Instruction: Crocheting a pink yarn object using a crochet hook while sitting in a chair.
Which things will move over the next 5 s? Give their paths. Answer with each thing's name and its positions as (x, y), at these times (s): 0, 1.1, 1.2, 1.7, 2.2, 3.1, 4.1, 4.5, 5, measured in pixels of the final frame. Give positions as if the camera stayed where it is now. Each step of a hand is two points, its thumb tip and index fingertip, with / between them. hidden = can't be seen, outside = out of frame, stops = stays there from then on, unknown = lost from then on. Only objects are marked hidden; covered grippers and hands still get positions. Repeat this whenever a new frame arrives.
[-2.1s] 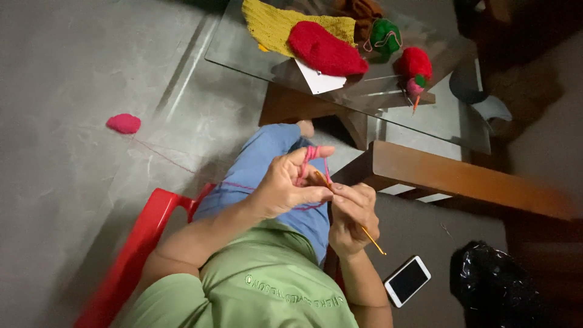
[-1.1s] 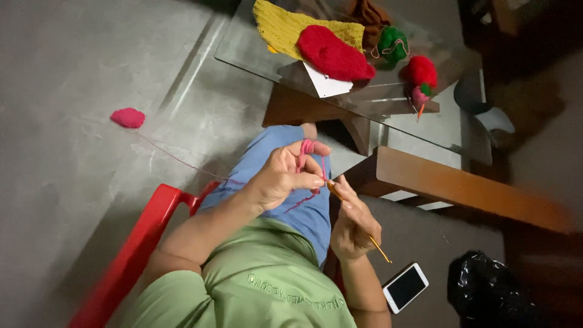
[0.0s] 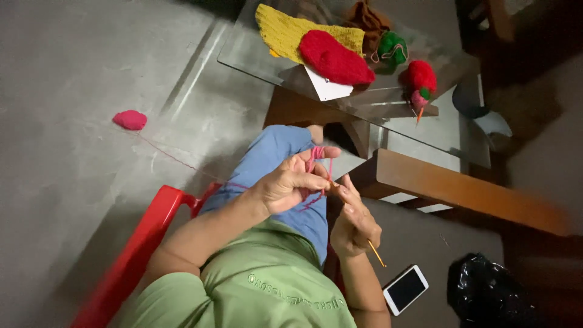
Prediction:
gold crochet hook: (357, 224) (363, 199) (367, 199) (403, 232) (390, 230) (365, 218) (370, 227) (370, 224) (375, 219)
pink crochet chain: (322, 192) (339, 195) (341, 196) (407, 239) (392, 240) (344, 197) (328, 192) (326, 191) (329, 188)
left hand: (325, 185)/(335, 153) (344, 195)/(343, 169) (341, 197)/(338, 173) (301, 170)/(309, 169) (316, 177)/(298, 175) (345, 206)/(333, 131) (331, 197)/(326, 133) (330, 192)/(328, 132) (333, 191)/(331, 135)
right hand: (354, 223)/(342, 209) (351, 192)/(352, 192) (355, 194)/(357, 193) (417, 240)/(427, 234) (407, 236)/(411, 228) (350, 212)/(349, 210) (356, 219)/(355, 215) (359, 218)/(357, 212) (359, 210)/(360, 207)

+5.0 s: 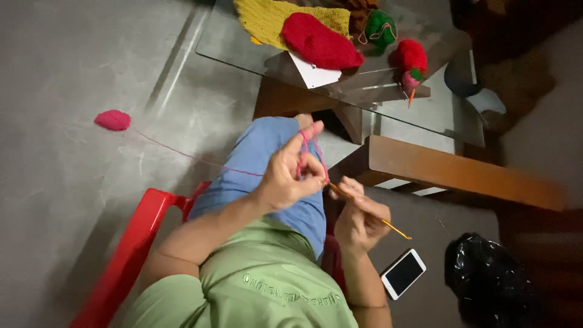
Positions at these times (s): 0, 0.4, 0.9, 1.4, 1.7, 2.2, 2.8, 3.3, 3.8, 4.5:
gold crochet hook: (368, 210) (350, 198) (371, 207) (353, 205) (368, 213) (355, 188) (351, 183) (347, 188) (356, 192) (342, 191)
pink crochet chain: (320, 181) (335, 191) (314, 181) (333, 194) (311, 182) (328, 189) (321, 174) (317, 175) (308, 174) (329, 187)
left hand: (324, 184)/(319, 126) (334, 193)/(333, 143) (317, 179)/(321, 144) (332, 196)/(336, 152) (314, 181)/(321, 151) (331, 193)/(331, 162) (325, 179)/(314, 120) (320, 179)/(309, 124) (312, 174)/(301, 118) (328, 188)/(315, 131)
right hand: (352, 202)/(353, 199) (345, 199)/(341, 194) (356, 202)/(359, 202) (345, 210)/(342, 200) (357, 206)/(356, 203) (345, 181)/(347, 183) (336, 176)/(337, 174) (335, 184)/(334, 182) (342, 189)/(344, 186) (334, 187)/(331, 184)

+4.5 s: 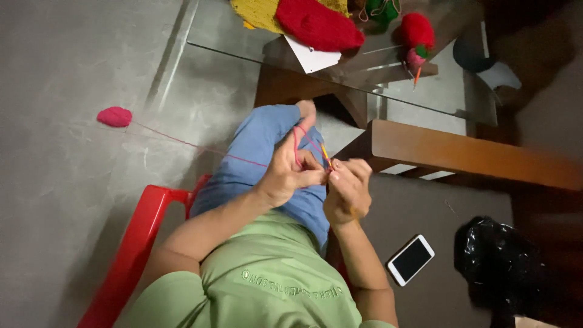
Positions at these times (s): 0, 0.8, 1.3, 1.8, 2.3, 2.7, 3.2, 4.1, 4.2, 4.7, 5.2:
gold crochet hook: (339, 180) (352, 178) (362, 179) (354, 190) (338, 205) (336, 206) (335, 195) (352, 200) (352, 201) (344, 190) (349, 202)
pink crochet chain: (326, 176) (320, 167) (328, 183) (316, 191) (321, 184) (313, 184) (315, 186) (298, 178) (298, 178) (321, 185) (305, 177)
left hand: (325, 178)/(309, 118) (321, 178)/(311, 118) (280, 156)/(283, 99) (271, 156)/(281, 124) (320, 190)/(297, 112) (315, 191)/(292, 118) (316, 193)/(299, 119) (306, 181)/(300, 115) (304, 181)/(302, 116) (323, 191)/(312, 126) (311, 182)/(304, 123)
right hand: (330, 176)/(327, 174) (336, 172)/(337, 170) (356, 180)/(353, 178) (342, 190)/(341, 189) (327, 199)/(321, 196) (321, 191)/(315, 188) (321, 195)/(318, 188) (338, 194)/(338, 192) (339, 196)/(338, 193) (331, 184)/(331, 180) (332, 193)/(332, 190)

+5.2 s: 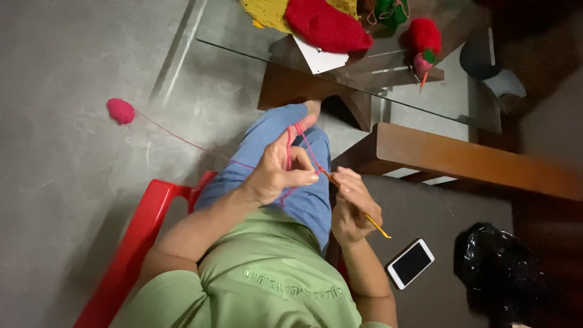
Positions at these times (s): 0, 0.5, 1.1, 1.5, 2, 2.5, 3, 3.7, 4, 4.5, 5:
gold crochet hook: (355, 203) (357, 198) (343, 192) (344, 195) (346, 195) (344, 194) (344, 200) (348, 194) (356, 200) (354, 203) (354, 188)
pink crochet chain: (312, 177) (305, 172) (323, 180) (302, 167) (307, 165) (313, 166) (310, 164) (320, 168) (320, 165) (310, 160) (333, 178)
left hand: (317, 181)/(312, 122) (312, 173)/(314, 129) (325, 180)/(328, 143) (311, 168)/(314, 131) (314, 164)/(316, 135) (322, 166)/(320, 129) (319, 163)/(317, 143) (332, 172)/(333, 136) (323, 171)/(325, 139) (314, 163)/(315, 144) (335, 186)/(332, 138)
right hand: (338, 193)/(338, 190) (341, 192)/(343, 190) (330, 183)/(325, 178) (332, 190)/(330, 186) (333, 186)/(334, 184) (337, 189)/(333, 184) (336, 197)/(331, 193) (340, 192)/(335, 189) (343, 198)/(343, 190) (340, 196)/(342, 194) (343, 184)/(346, 182)

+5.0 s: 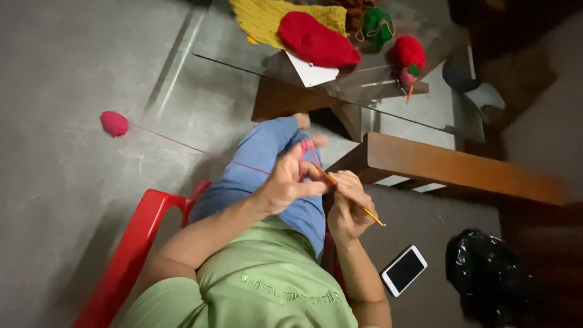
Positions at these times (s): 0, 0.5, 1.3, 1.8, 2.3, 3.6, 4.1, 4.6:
gold crochet hook: (347, 193) (383, 190) (360, 199) (338, 208) (341, 203) (348, 203) (343, 197) (330, 202)
pink crochet chain: (327, 184) (368, 201) (329, 199) (320, 196) (311, 189) (297, 175) (321, 187) (318, 193)
left hand: (329, 192)/(325, 146) (289, 180)/(281, 182) (294, 186)/(311, 120) (325, 200)/(303, 126) (315, 196)/(299, 126) (303, 178)/(298, 120) (325, 195)/(315, 132) (317, 195)/(307, 133)
right hand: (337, 190)/(340, 188) (394, 196)/(395, 194) (350, 197)/(351, 198) (327, 202)/(324, 201) (330, 201)/(328, 199) (337, 203)/(339, 199) (328, 192)/(328, 189) (317, 194)/(317, 195)

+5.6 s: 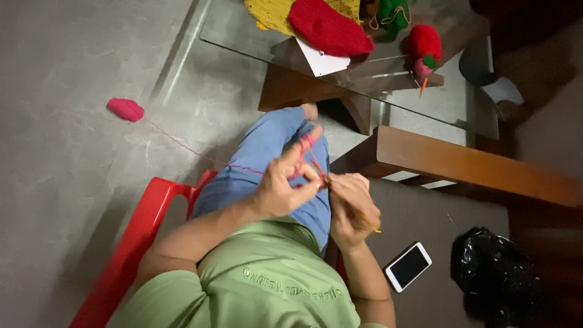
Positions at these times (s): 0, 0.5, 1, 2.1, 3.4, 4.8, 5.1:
gold crochet hook: (344, 196) (352, 200) (345, 194) (358, 219) (362, 216) (358, 207) (350, 204)
pink crochet chain: (323, 182) (303, 172) (318, 180) (329, 203) (319, 183) (305, 173) (311, 179)
left hand: (320, 184)/(316, 133) (305, 175)/(313, 139) (319, 185)/(324, 142) (318, 149)/(306, 129) (318, 191)/(308, 112) (307, 172)/(303, 115) (319, 186)/(311, 124)
right hand: (333, 189)/(331, 189) (338, 195)/(340, 193) (332, 189)/(331, 187) (353, 221)/(344, 215) (352, 214)/(349, 211) (348, 205)/(348, 205) (341, 201)/(340, 200)

